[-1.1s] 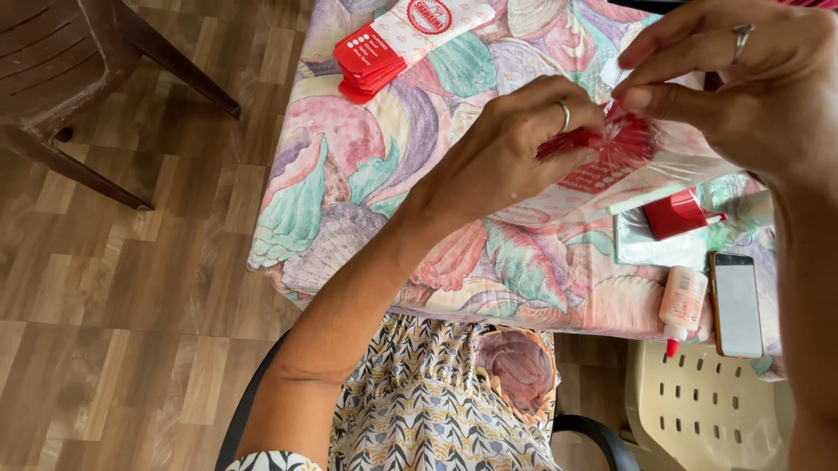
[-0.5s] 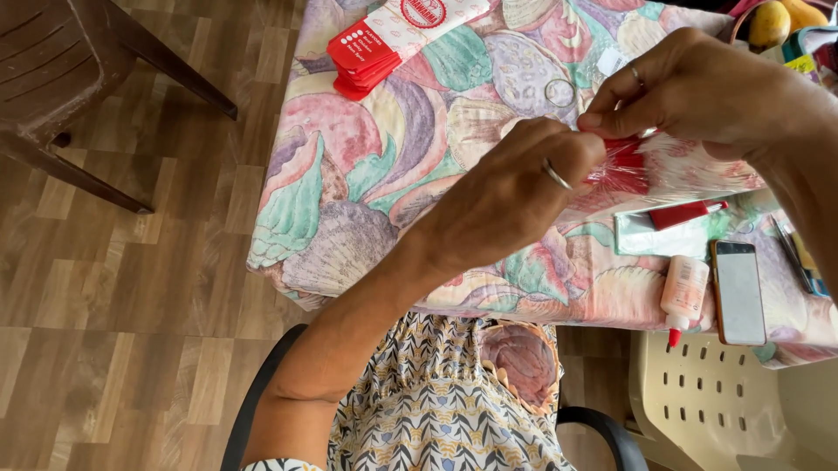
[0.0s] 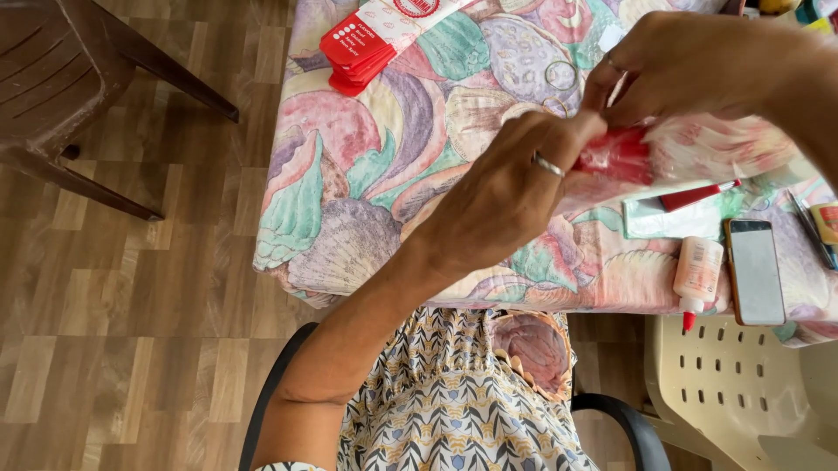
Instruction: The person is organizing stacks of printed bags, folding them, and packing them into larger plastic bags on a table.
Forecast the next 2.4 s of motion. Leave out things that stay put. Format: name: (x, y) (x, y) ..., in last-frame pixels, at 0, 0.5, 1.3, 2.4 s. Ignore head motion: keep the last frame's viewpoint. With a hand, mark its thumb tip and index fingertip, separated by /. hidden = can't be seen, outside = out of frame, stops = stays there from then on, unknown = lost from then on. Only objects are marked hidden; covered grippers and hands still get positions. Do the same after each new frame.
bundle of red and white printed bags in clear plastic: (635, 160) (600, 142) (603, 135) (677, 73)
left hand: (570, 157)/(600, 136) (610, 124)/(627, 39) (619, 130)/(635, 21) unknown
right hand: (621, 114)/(592, 134) (641, 145)/(671, 63) (621, 163)/(660, 46) (735, 70)/(730, 92)

